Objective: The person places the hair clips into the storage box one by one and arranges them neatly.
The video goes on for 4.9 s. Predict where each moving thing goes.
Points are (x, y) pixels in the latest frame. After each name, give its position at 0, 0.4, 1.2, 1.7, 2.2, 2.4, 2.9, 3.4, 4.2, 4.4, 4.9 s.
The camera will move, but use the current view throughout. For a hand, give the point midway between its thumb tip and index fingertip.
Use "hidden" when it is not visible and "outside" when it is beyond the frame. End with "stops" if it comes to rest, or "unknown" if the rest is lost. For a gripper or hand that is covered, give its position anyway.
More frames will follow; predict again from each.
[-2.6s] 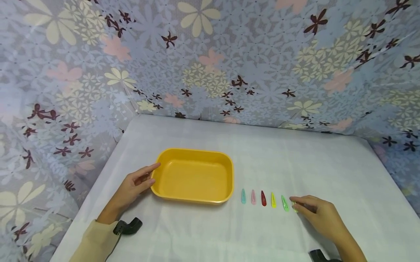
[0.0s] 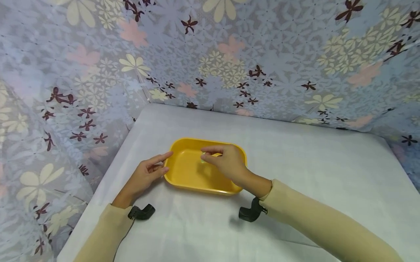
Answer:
light green hair clip: (203, 156) (188, 163) (184, 166) stops
green hair clip: (297, 197) (297, 197) (297, 197) (297, 197) (297, 197) (297, 197) (297, 197) (297, 197) (297, 196) (298, 196) (302, 190)
right hand: (207, 154) (191, 157) (185, 167) (188, 147) (271, 142) (297, 160) (307, 193) (301, 196) (299, 195) (299, 195) (304, 187)

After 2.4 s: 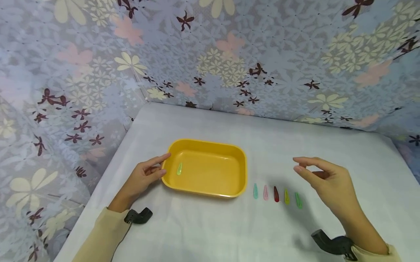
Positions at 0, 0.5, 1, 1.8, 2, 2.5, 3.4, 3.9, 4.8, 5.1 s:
green hair clip: (298, 201) (298, 201) (301, 201) (300, 199) (301, 199) (305, 193) (274, 171) (237, 167) hidden hidden
right hand: (299, 164) (308, 196) (303, 199) (301, 198) (301, 198) (306, 190) (279, 167) (240, 164) (192, 168) (191, 169)

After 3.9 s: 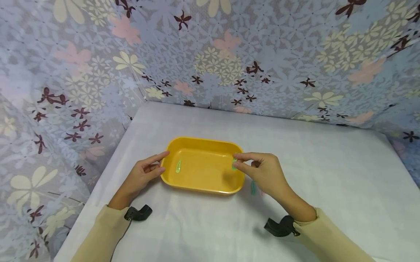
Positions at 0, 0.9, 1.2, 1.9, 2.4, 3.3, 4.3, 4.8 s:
green hair clip: (234, 164) hidden hidden (187, 167) stops
right hand: (238, 161) (191, 166) (189, 167) (219, 149) (290, 169) (286, 189) (287, 189) (290, 186)

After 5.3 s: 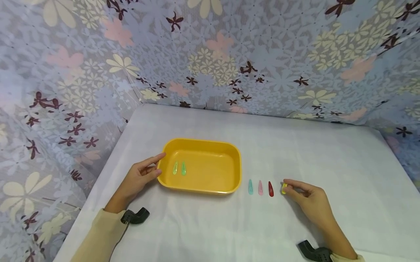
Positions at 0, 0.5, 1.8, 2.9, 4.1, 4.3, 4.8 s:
yellow hair clip: (283, 188) (282, 181) (221, 165) (190, 168) stops
right hand: (288, 184) (286, 177) (223, 163) (193, 165) (272, 150) (281, 170) (277, 186)

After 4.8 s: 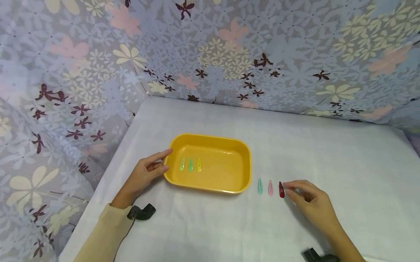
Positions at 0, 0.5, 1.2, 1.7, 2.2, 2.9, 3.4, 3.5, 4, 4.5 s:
dark red hair clip: (282, 190) (281, 190) (279, 189) (280, 190) (282, 188) (286, 178) (257, 164) (249, 163) (225, 157) (206, 163)
right hand: (290, 188) (285, 189) (284, 189) (284, 189) (286, 187) (290, 176) (261, 163) (254, 161) (229, 156) (210, 160)

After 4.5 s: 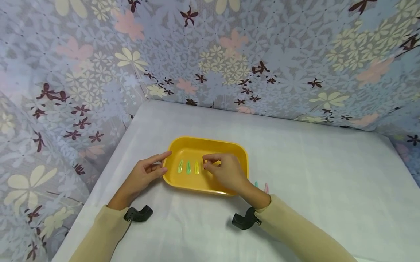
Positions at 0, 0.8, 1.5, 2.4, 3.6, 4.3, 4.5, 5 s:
right hand: (209, 162) (207, 167) (212, 158) (276, 186) (271, 189) (271, 188) (272, 187) (274, 182)

